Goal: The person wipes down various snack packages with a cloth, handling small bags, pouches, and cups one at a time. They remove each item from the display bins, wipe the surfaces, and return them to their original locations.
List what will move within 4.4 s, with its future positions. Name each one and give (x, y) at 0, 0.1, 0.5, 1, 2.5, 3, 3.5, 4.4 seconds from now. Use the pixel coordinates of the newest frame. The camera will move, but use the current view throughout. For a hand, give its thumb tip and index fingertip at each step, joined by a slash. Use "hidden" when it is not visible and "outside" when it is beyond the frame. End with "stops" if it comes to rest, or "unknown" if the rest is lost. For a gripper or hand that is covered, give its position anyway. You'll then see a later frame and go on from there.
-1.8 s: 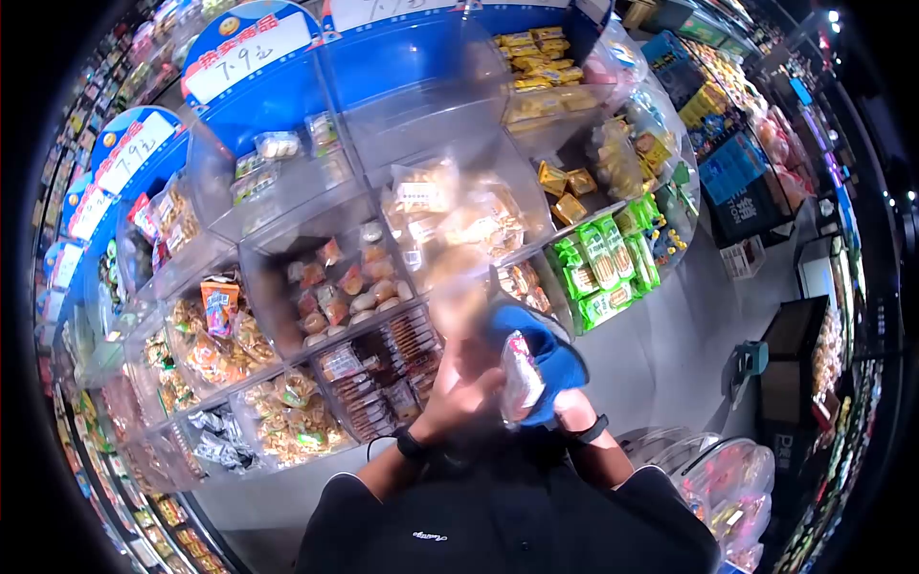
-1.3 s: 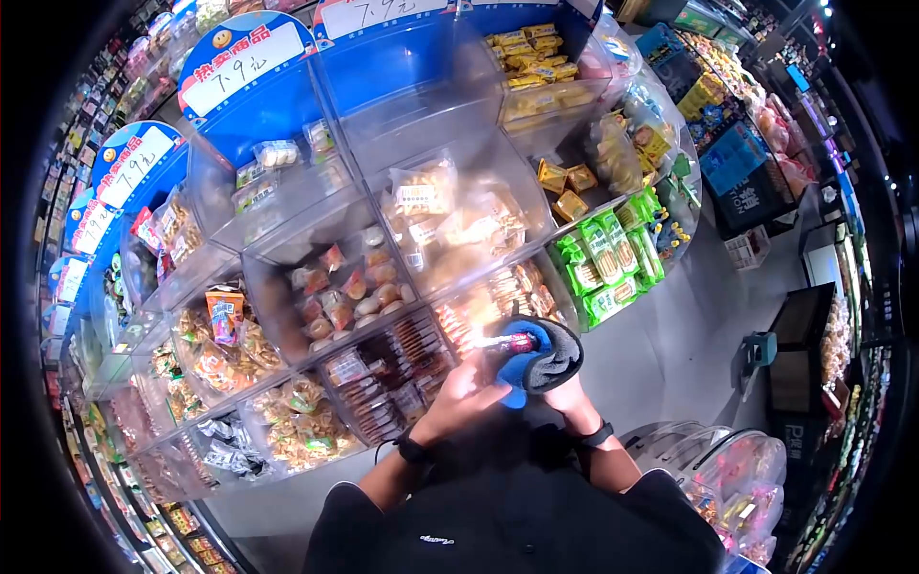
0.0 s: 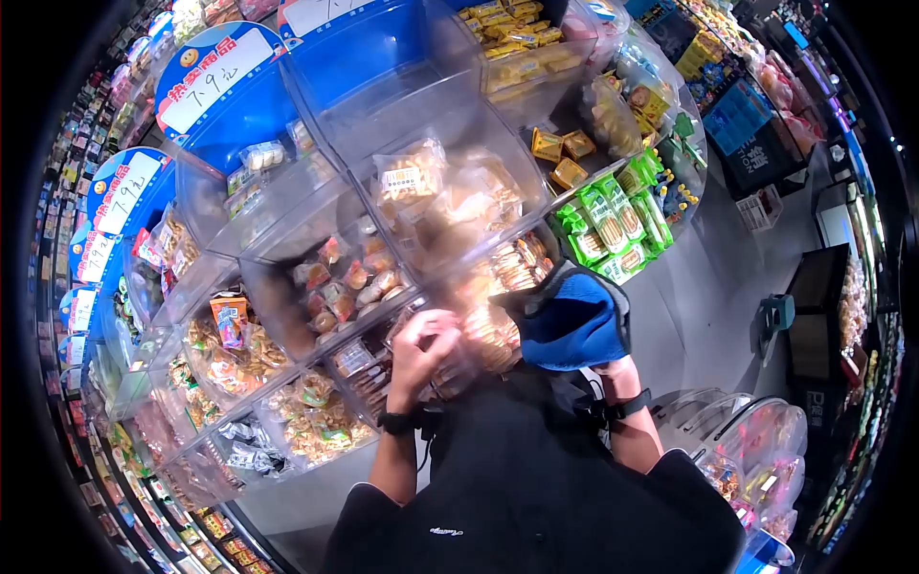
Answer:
blue and gray cloth: (574, 324) (574, 319) (575, 285) (637, 245) (674, 245) (630, 254) (666, 269) (657, 262)
dark red snack packet: (435, 339) (406, 333) stops
small clear biscuit packet: hidden hidden hidden hidden hidden (641, 279) (661, 274) (644, 285)
left hand: (458, 340)/(449, 318) (512, 364)/(505, 328) (575, 314)/(578, 300) (679, 283)/(695, 265) (521, 290)/(501, 289) (667, 289)/(658, 270) (673, 292)/(639, 263) (646, 297)/(639, 273)
right hand: (579, 325)/(579, 281) (576, 319)/(570, 276) (573, 307)/(570, 271) (642, 279)/(627, 263) (693, 268)/(684, 258) (645, 305)/(630, 285) (668, 280)/(639, 266) (660, 236)/(647, 229)

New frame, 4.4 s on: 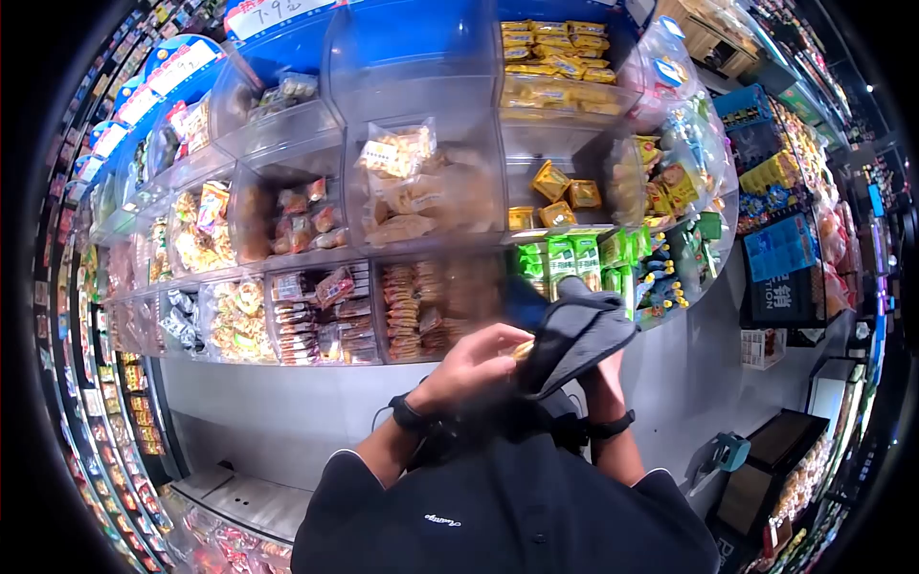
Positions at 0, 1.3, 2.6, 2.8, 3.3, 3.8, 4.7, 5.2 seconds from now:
blue and gray cloth: (572, 337) (622, 360) (611, 362) (580, 359) (580, 363) (560, 362) (565, 351) (591, 345)
small clear biscuit packet: hidden hidden (486, 312) (514, 311) (537, 355) (548, 343) (520, 326) (460, 311)
left hand: (513, 361)/(528, 336) (465, 330)/(466, 322) (476, 330)/(473, 305) (508, 339)/(497, 301) (519, 382)/(523, 333) (511, 360)/(523, 308) (525, 392)/(526, 294) (462, 326)/(457, 286)
right hand: (585, 313)/(581, 300) (593, 398)/(602, 384) (627, 360)/(630, 331) (563, 366)/(589, 316) (561, 349)/(582, 326) (533, 381)/(538, 340) (542, 345)/(555, 325) (633, 351)/(617, 326)

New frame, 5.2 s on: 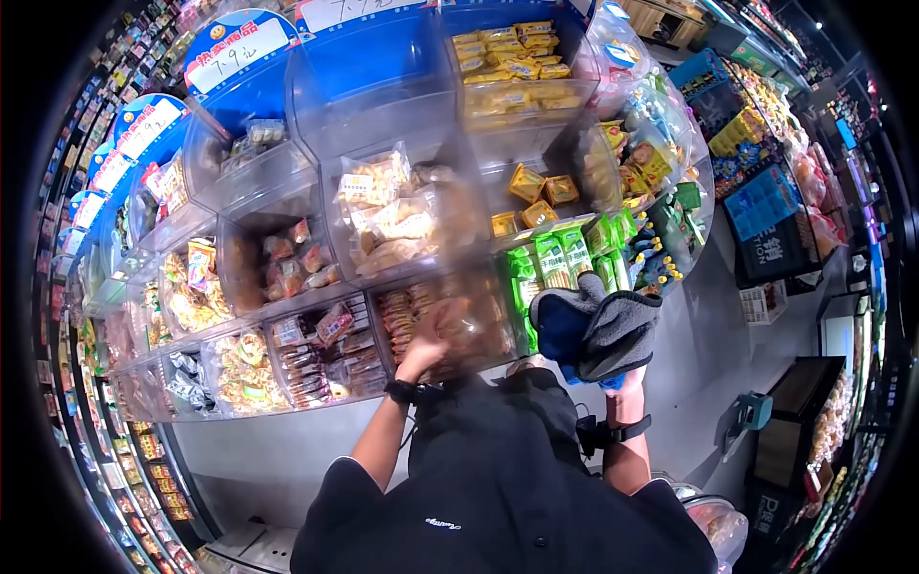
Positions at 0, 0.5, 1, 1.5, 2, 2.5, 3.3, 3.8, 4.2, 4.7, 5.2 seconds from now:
blue and gray cloth: (596, 331) (597, 328) (603, 327) (594, 321) (560, 327) (566, 324) (560, 342) (566, 334) (609, 339) (601, 349) (609, 347)
small clear biscuit packet: hidden hidden hidden hidden (481, 302) (531, 316) (534, 341) (500, 350) (414, 304) hidden hidden
left hand: (467, 339)/(454, 301) (443, 346)/(453, 325) (431, 320)/(436, 302) (425, 323)/(431, 309) (486, 322)/(471, 309) (532, 339)/(526, 319) (525, 346)/(512, 295) (492, 355)/(493, 326) (431, 313)/(422, 303) (434, 325)/(434, 314) (452, 312)/(449, 303)
right hand: (638, 329)/(617, 308) (645, 336)/(619, 312) (650, 336)/(624, 310) (643, 327)/(617, 302) (553, 363)/(546, 322) (543, 327)/(558, 287) (522, 366)/(529, 306) (579, 326)/(580, 308) (633, 347)/(620, 338) (635, 354)/(618, 349) (646, 359)/(630, 350)

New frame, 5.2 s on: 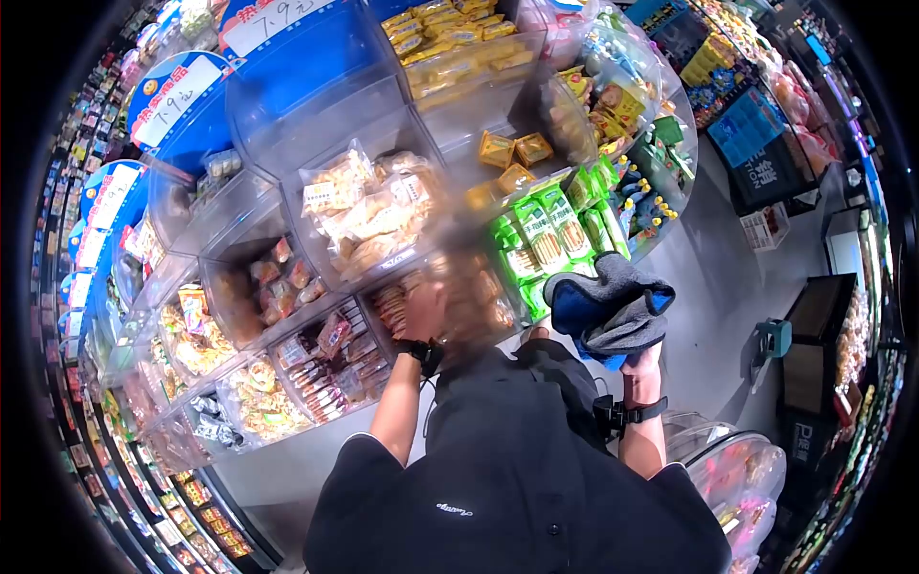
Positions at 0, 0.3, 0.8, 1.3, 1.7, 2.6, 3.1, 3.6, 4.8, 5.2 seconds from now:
blue and gray cloth: (609, 307) (626, 314) (645, 301) (675, 270) (663, 260) (654, 229) (697, 246) (687, 255) (662, 267) (663, 270)
small clear biscuit packet: hidden hidden hidden hidden hidden (654, 237) (681, 253) (678, 256) (450, 294) hidden
left hand: (445, 297)/(440, 288) (448, 290)/(455, 275) (450, 297)/(456, 283) (453, 301)/(455, 289) (457, 302)/(455, 301) (675, 252)/(656, 229) (684, 257)/(665, 242) (686, 267)/(675, 252) (455, 296)/(451, 286) (452, 287)/(452, 277)
right hand: (650, 313)/(631, 306) (673, 331)/(651, 311) (691, 324)/(669, 300) (715, 292)/(697, 271) (699, 265)/(682, 253) (650, 272)/(640, 232) (689, 257)/(670, 235) (675, 267)/(674, 233) (691, 273)/(679, 258) (689, 282)/(679, 265)

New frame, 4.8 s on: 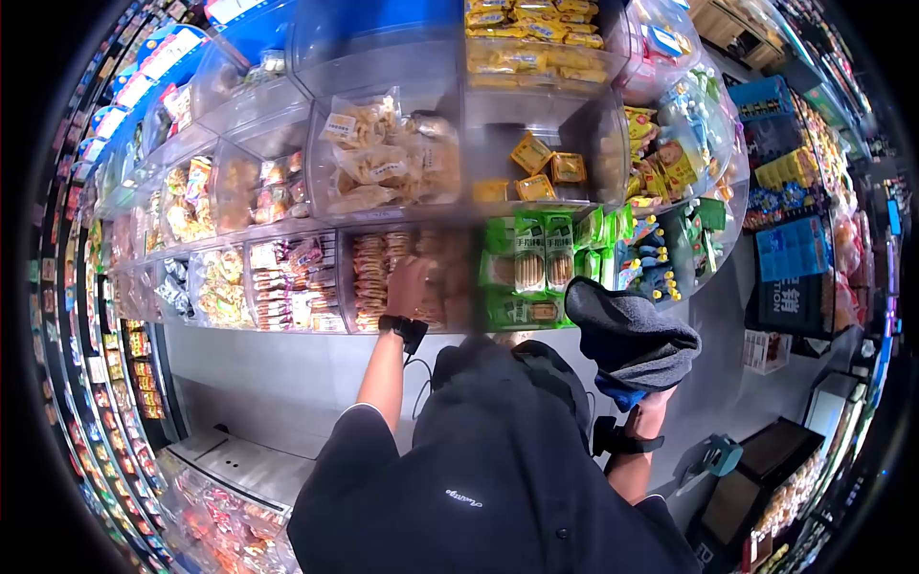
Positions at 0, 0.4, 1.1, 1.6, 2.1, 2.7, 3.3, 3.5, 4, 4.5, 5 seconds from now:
blue and gray cloth: (632, 342) (631, 344) (632, 345) (637, 361) (644, 349) (626, 344) (644, 342) (639, 354) (652, 348) (684, 368) (684, 364)
green cracker pack: (528, 254) (528, 254) (528, 254) (534, 262) (524, 239) (633, 315) (598, 365) (611, 362) (612, 344) (531, 276) (533, 283)
left hand: (426, 272)/(426, 261) (427, 262)/(432, 253) (477, 255)/(470, 251) (542, 270)/(524, 243) (526, 268)/(515, 242) (603, 343)/(610, 316) (597, 358)/(613, 357) (613, 356)/(622, 312) (590, 378)/(611, 331) (506, 291)/(526, 258) (512, 270)/(537, 263)
right hand: (656, 362)/(654, 341) (650, 370)/(651, 349) (660, 376)/(660, 350) (668, 401)/(667, 366) (649, 386)/(658, 353) (600, 350)/(627, 304) (607, 374)/(630, 320) (622, 355)/(638, 311) (681, 343)/(677, 322) (700, 396)/(695, 367) (692, 402)/(691, 376)

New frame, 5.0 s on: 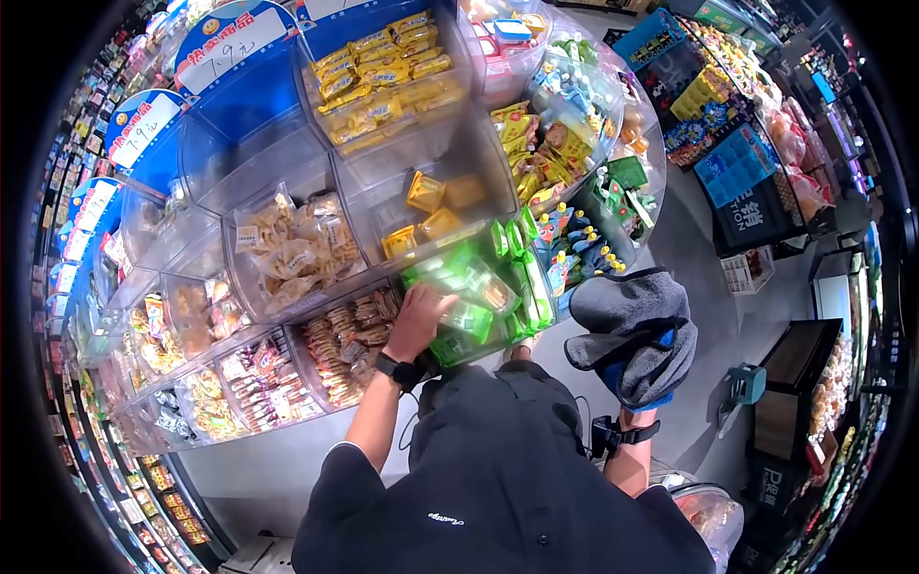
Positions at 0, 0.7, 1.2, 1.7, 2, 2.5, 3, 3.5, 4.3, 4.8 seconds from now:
blue and gray cloth: (636, 336) (634, 338) (638, 345) (642, 347) (621, 331) (585, 333) (633, 303) (671, 285) (650, 278) (652, 288)
green cracker pack: (462, 314) hidden hidden hidden (438, 311) stops
green cracker pack: (487, 284) (487, 284) (487, 284) (480, 295) (548, 298) (589, 291) (609, 326) (655, 297) (526, 297) (455, 267)
left hand: (433, 312)/(453, 297) (463, 288)/(472, 267) (468, 274)/(486, 259) (461, 290)/(469, 268) (538, 342)/(530, 289) (562, 325)/(552, 290) (606, 316)/(608, 308) (686, 321)/(664, 279) (538, 322)/(526, 292) (443, 279)/(439, 256)
right hand: (658, 370)/(649, 344) (650, 372)/(646, 348) (647, 378)/(646, 354) (644, 374)/(647, 350) (586, 354)/(596, 321) (563, 338)/(578, 297) (638, 320)/(624, 294) (655, 303)/(640, 288) (674, 251)/(657, 244) (660, 277)/(664, 256)

